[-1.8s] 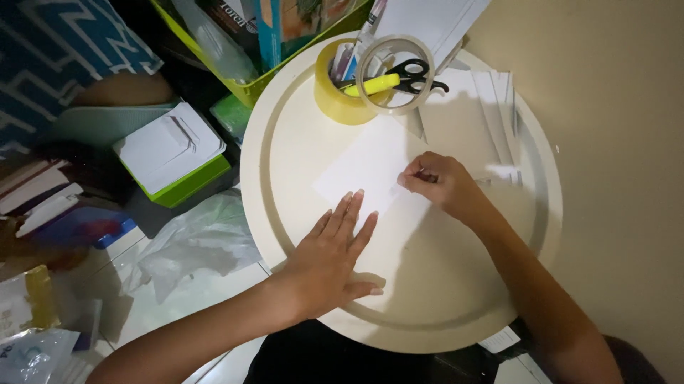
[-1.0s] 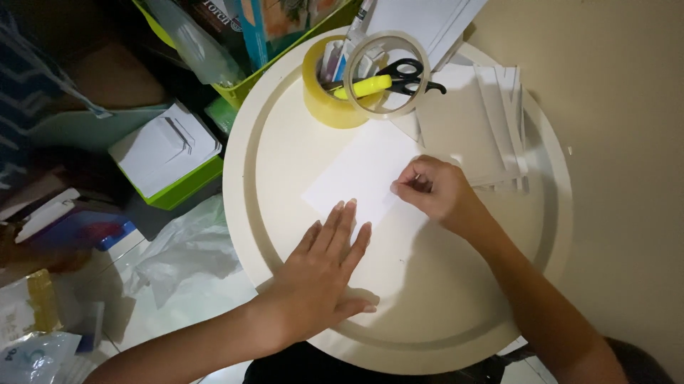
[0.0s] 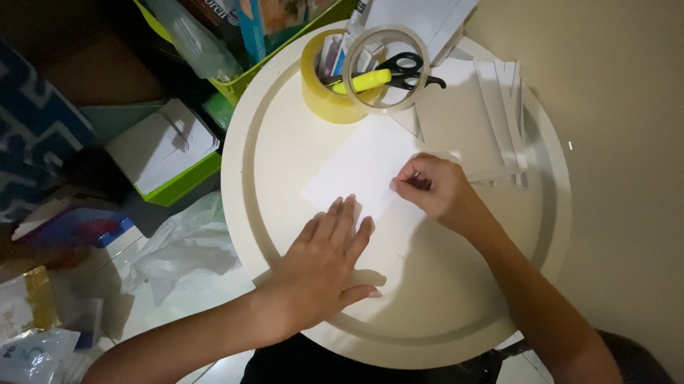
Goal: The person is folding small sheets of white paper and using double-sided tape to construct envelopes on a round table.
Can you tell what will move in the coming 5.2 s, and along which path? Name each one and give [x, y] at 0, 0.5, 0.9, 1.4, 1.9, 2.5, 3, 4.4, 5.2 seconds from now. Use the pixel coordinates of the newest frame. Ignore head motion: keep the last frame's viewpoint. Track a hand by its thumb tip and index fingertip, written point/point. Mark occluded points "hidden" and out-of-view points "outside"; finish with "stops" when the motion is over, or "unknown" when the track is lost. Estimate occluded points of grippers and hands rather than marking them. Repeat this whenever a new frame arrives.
white paper envelope: [360, 173] [361, 170] [362, 169] [363, 170] [364, 169] [381, 178] [378, 180] [346, 179] [349, 170]
small piece of clear tape: hidden hidden hidden hidden hidden hidden [581, 217] [401, 188] [395, 179]
left hand: [380, 291]/[367, 219] [392, 257]/[381, 202] [391, 254]/[382, 201] [394, 273]/[380, 209] [387, 279]/[378, 217] [390, 272]/[384, 209] [385, 281]/[375, 214] [377, 279]/[364, 212] [381, 277]/[368, 205]
right hand: [393, 185]/[397, 191] [395, 183]/[397, 186] [396, 182]/[399, 183] [386, 196]/[405, 179] [404, 181]/[410, 178] [593, 227]/[575, 226] [586, 220]/[581, 219] [408, 180]/[407, 185] [404, 171]/[403, 175]

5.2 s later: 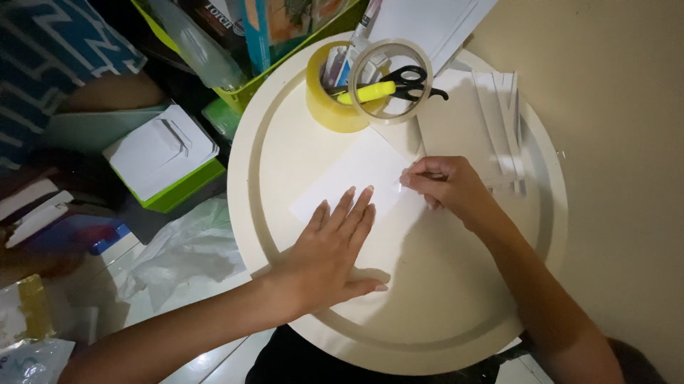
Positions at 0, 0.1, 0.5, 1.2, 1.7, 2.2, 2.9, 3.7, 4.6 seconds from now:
small piece of clear tape: [398, 187] [394, 193] [389, 198] [392, 195] [393, 195] [391, 196] hidden hidden hidden
small piece of clear tape: hidden hidden hidden hidden hidden hidden hidden [581, 188] [491, 190]
left hand: [386, 283]/[372, 213] [385, 283]/[373, 212] [377, 279]/[368, 210] [379, 279]/[371, 210] [393, 260]/[385, 203] [393, 260]/[386, 205] [387, 277]/[379, 210] [391, 276]/[385, 211] [382, 264]/[370, 203]
right hand: [406, 179]/[405, 183] [403, 184]/[402, 189] [393, 187]/[392, 189] [397, 186]/[394, 188] [398, 187]/[398, 192] [398, 193]/[404, 196] [592, 173]/[590, 187] [591, 191]/[578, 196] [510, 191]/[503, 191]

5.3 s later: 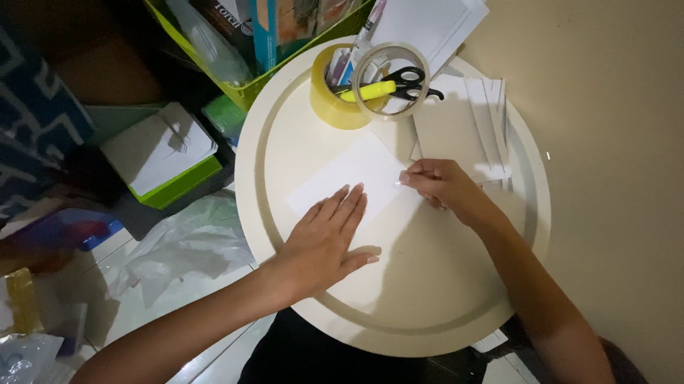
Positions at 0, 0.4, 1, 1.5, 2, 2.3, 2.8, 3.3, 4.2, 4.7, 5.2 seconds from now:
white paper envelope: [347, 177] [347, 178] [348, 179] [347, 180] [348, 190] [357, 195] outside [427, 5] [429, 15] stops
white paper envelope: [448, 128] [448, 128] [448, 128] [448, 128] [448, 128] [448, 128] [448, 128] [448, 128] [461, 135] [468, 142] [477, 143]
left hand: [376, 254]/[363, 203] [372, 254]/[362, 203] [370, 257]/[360, 204] [371, 261]/[360, 205] [372, 285]/[363, 225] [376, 294]/[375, 233] [389, 323]/[399, 272] [383, 314]/[397, 263] [390, 316]/[410, 274] [393, 312]/[415, 276] [397, 306]/[409, 270]
right hand: [403, 178]/[403, 183] [398, 181]/[401, 182] [402, 175]/[417, 170] [400, 175]/[409, 170] [390, 180]/[398, 179] [401, 199]/[413, 172] outside [441, 23]/outside [493, 141]/[512, 138] [504, 150]/[518, 148] [522, 144]/[528, 144]

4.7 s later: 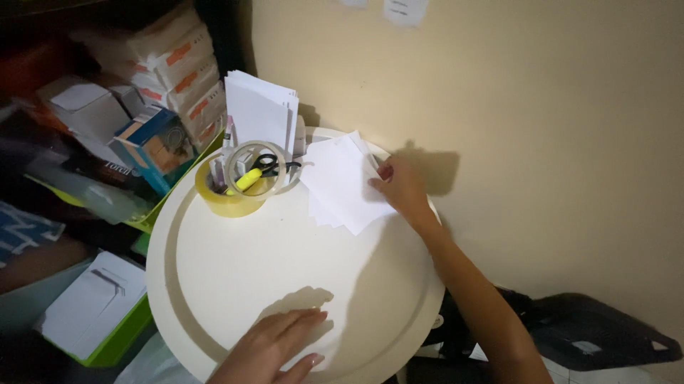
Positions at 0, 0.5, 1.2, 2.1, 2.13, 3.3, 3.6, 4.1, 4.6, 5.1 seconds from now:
white paper envelope: [346, 186] [350, 185] [348, 186] [347, 205] [347, 207] [285, 251] [287, 249] [279, 250] [275, 244] [280, 243]
small piece of clear tape: hidden hidden hidden hidden hidden [422, 190] [422, 186] [323, 253] [298, 266] [300, 282]
left hand: [317, 356]/[324, 314] [309, 349]/[317, 311] [324, 303]/[323, 282] [298, 308]/[301, 285] [297, 307]/[301, 284] [313, 333]/[292, 285] [315, 331]/[292, 286] [311, 334]/[288, 283] [312, 327]/[300, 287] [306, 338]/[301, 296]
right hand: [371, 181]/[380, 176] [377, 173]/[383, 171] [373, 173]/[370, 168] [365, 184]/[372, 180] [365, 191]/[371, 183] [425, 194]/[425, 191] [433, 195]/[423, 188] [336, 248]/[327, 250] [299, 254]/[304, 259] [302, 274]/[302, 275]

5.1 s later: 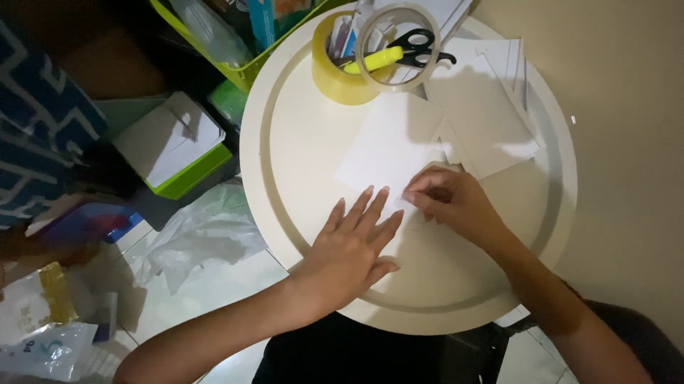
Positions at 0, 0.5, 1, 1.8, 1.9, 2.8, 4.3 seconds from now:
white paper envelope: [390, 149] [391, 149] [390, 148] [390, 147] [390, 147] [391, 145] [430, 205]
left hand: [396, 264]/[400, 217] [394, 263]/[400, 217] [394, 263]/[401, 214] [398, 260]/[396, 210] [399, 260]/[396, 211] [398, 261]/[397, 214] [406, 180]/[408, 178]
right hand: [408, 194]/[405, 195] [410, 192]/[408, 190] [409, 192]/[407, 190] [401, 198]/[403, 191] [401, 197]/[405, 193] [411, 171]/[429, 166] [441, 171]/[438, 165]

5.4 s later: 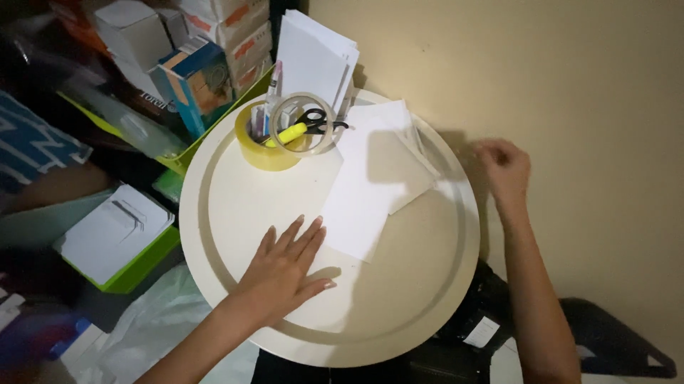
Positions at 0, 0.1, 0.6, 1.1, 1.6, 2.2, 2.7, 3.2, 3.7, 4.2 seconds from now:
white paper envelope: [357, 210] [358, 210] [350, 210] [346, 215] [345, 230] [335, 228] [331, 229] [332, 229] [333, 229] [339, 225]
small piece of clear tape: hidden hidden [456, 155] [453, 152] [316, 223] [313, 226] [311, 225] [311, 224] [310, 226] [317, 219]
left hand: [331, 282]/[323, 230] [333, 282]/[323, 230] [337, 285]/[318, 226] [334, 288]/[315, 233] [331, 289]/[313, 234] [300, 287]/[310, 243] [301, 286]/[310, 243] [312, 277]/[309, 234] [317, 280]/[310, 234] [321, 280]/[312, 236]
right hand: [476, 146]/[473, 146] [482, 160]/[477, 162] [464, 163]/[462, 163] [462, 150]/[462, 153] [318, 218]/[321, 221] [315, 220]/[317, 220] [313, 220]/[316, 220] [314, 221]/[317, 218] [315, 224]/[318, 218] [325, 214]/[335, 205]

